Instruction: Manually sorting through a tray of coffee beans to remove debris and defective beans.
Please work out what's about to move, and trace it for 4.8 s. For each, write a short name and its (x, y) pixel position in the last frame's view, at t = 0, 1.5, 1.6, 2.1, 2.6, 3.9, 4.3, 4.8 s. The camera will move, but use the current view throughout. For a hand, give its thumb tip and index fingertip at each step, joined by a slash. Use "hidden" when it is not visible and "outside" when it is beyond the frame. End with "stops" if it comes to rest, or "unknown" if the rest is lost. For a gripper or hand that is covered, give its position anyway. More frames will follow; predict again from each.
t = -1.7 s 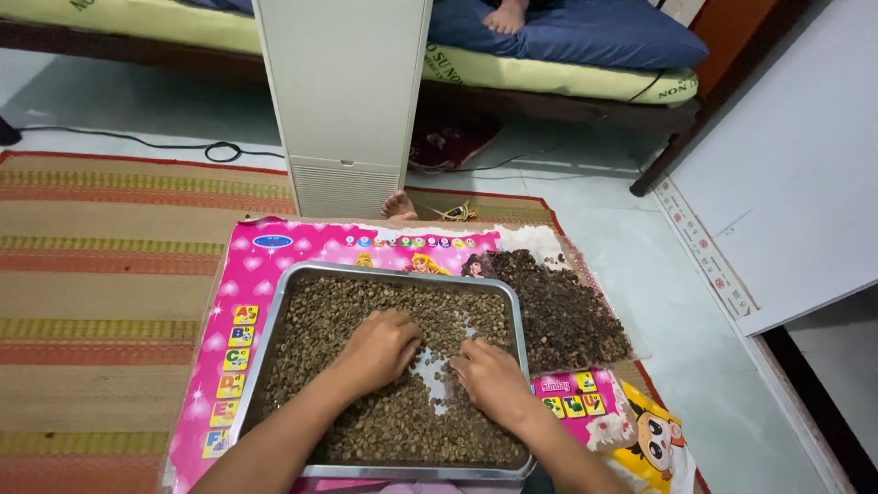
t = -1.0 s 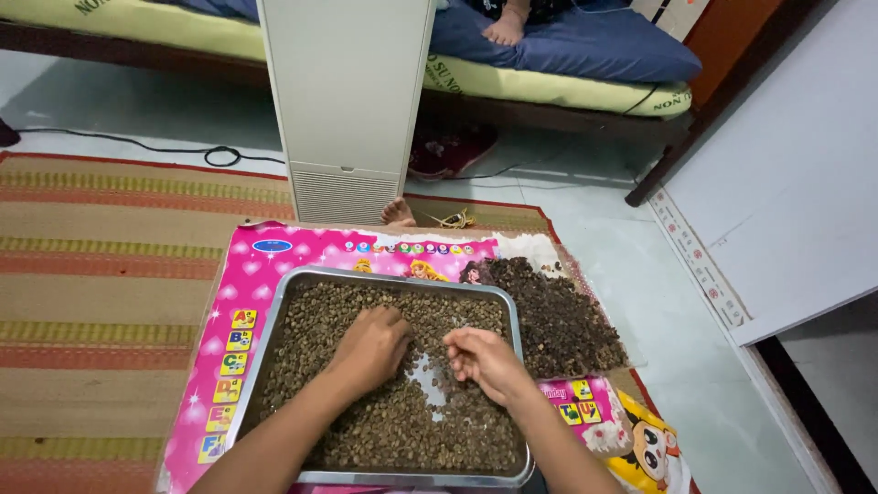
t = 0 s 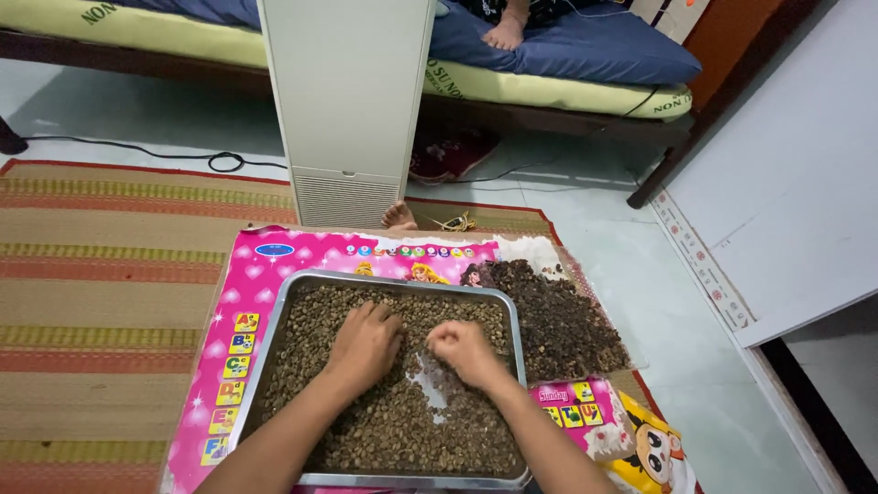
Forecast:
left hand: (396, 333)/(392, 332) (387, 321)/(390, 319) (385, 321)/(388, 318) (377, 314)/(380, 311) (364, 311)/(367, 309) (371, 320)/(371, 319) stops
right hand: (434, 345)/(429, 340) (427, 344)/(428, 344) (442, 330)/(434, 325) (407, 372)/(401, 367) (408, 357)/(403, 351) (429, 382)/(423, 383) (445, 366)/(437, 368) (399, 400)/(399, 383)

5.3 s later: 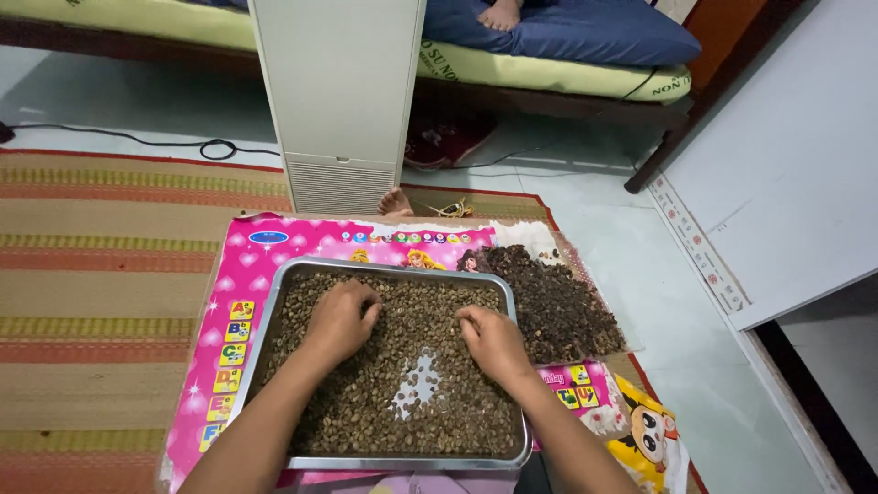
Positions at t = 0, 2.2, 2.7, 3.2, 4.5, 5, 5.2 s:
pale green-brown coffee beans: (388, 365) (379, 348) (379, 348) (379, 348) (390, 368) (388, 367) (379, 365)

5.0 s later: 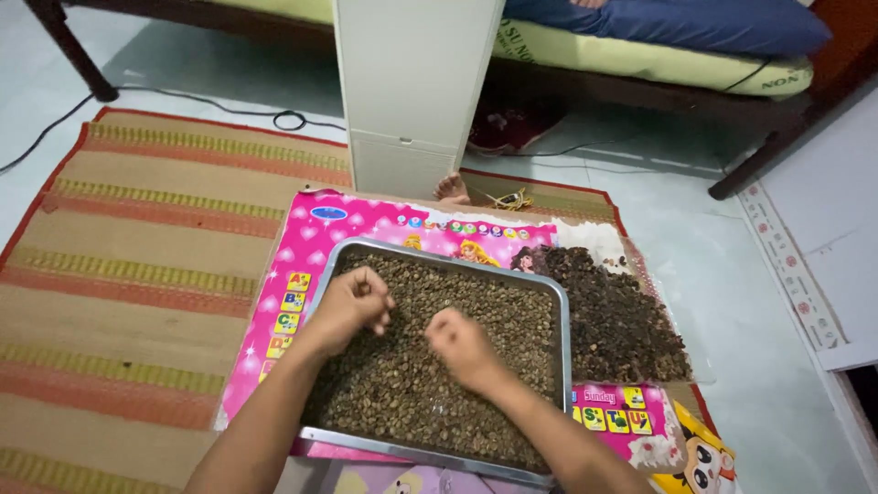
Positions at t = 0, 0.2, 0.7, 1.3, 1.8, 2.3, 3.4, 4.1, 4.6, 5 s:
left hand: (382, 306)/(382, 298) (348, 308)/(362, 292) (371, 398)/(373, 387) (356, 353)/(364, 359) (386, 394)/(388, 392) (386, 404)/(392, 399) (379, 373)/(387, 373) (393, 372)/(393, 369) (358, 344)/(371, 352) (352, 350)/(370, 337)
right hand: (434, 335)/(434, 330) (448, 328)/(440, 321) (427, 383)/(413, 378) (416, 391)/(419, 383) (423, 380)/(415, 380) (446, 354)/(440, 358) (448, 361)/(447, 366) (432, 414)/(424, 405) (480, 352)/(470, 353) (476, 318)/(471, 311)

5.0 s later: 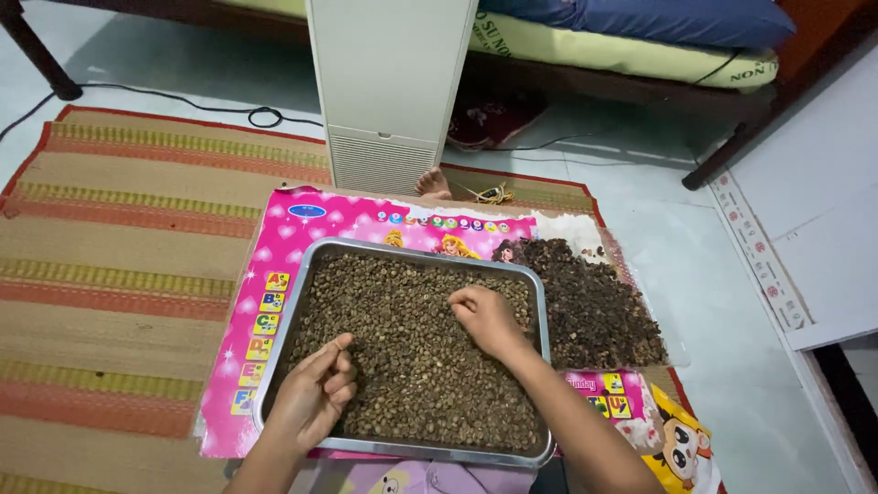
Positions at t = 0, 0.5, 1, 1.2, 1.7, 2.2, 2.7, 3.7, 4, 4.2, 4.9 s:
handful of dark defective beans: hidden hidden hidden hidden (379, 390) (548, 316) hidden hidden hidden hidden hidden
left hand: (332, 348)/(349, 335) (326, 349)/(338, 332) (321, 347)/(335, 332) (301, 338)/(311, 344) (366, 373)/(374, 370) (406, 400)/(409, 378) (353, 416)/(334, 332) (339, 368)/(346, 356) (372, 320)/(376, 317) (371, 319)/(373, 314) (390, 309)/(397, 302)
right hand: (456, 311)/(451, 304) (469, 307)/(462, 299) (466, 323)/(460, 314) (465, 321)/(466, 316) (393, 344)/(380, 357) (550, 293)/(535, 287) (539, 358)/(538, 327) (496, 397)/(496, 371) (496, 398)/(496, 372) (494, 397)/(496, 372) (448, 321)/(438, 312)

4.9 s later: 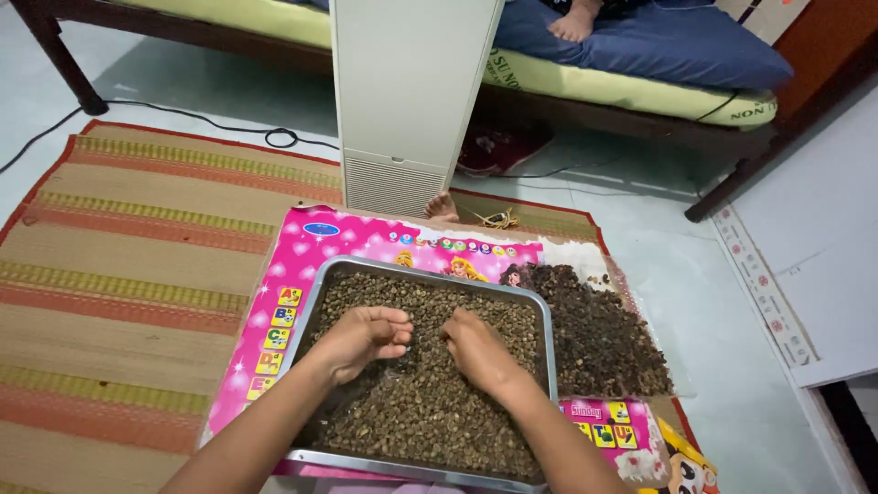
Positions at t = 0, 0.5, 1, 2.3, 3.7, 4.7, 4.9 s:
left hand: (397, 328)/(404, 321) (420, 324)/(419, 329) (405, 331)/(403, 327) (411, 320)/(401, 322) (436, 364)/(436, 358) (416, 345)/(416, 338) (414, 344)/(414, 336)
right hand: (453, 342)/(444, 333) (458, 332)/(453, 323) (451, 367)/(443, 359) (498, 323)/(488, 331) (513, 413)/(518, 418) (480, 413)/(470, 406) (476, 417)/(477, 416)

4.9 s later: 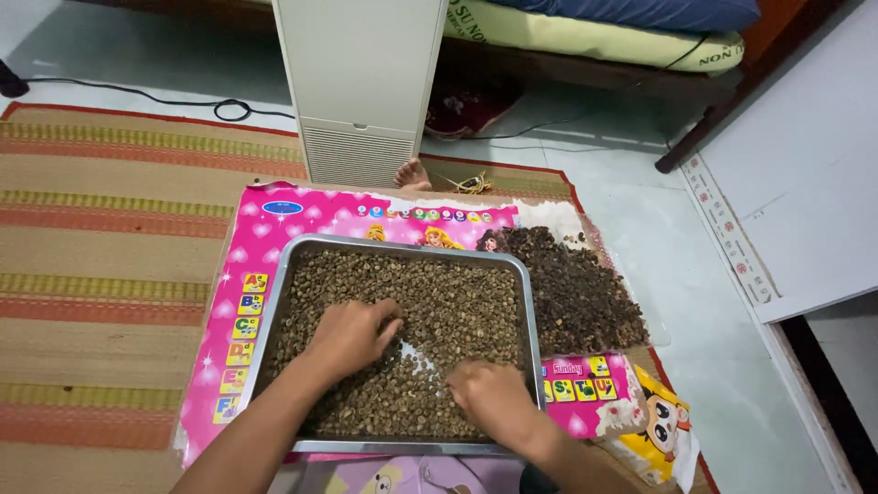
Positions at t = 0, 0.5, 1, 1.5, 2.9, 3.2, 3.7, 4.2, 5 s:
left hand: (392, 324)/(391, 315) (395, 328)/(395, 322) (396, 339)/(390, 337) (359, 295)/(353, 290) (387, 329)/(391, 323) (398, 344)/(402, 337) (398, 346)/(396, 347) stops
right hand: (459, 392)/(460, 390) (456, 378)/(444, 374) (462, 383)/(453, 378) (462, 383)/(456, 381) (421, 344)/(423, 349) (445, 329)/(439, 330) (431, 339)/(424, 334) (424, 345)/(430, 350) (445, 348)/(438, 342)

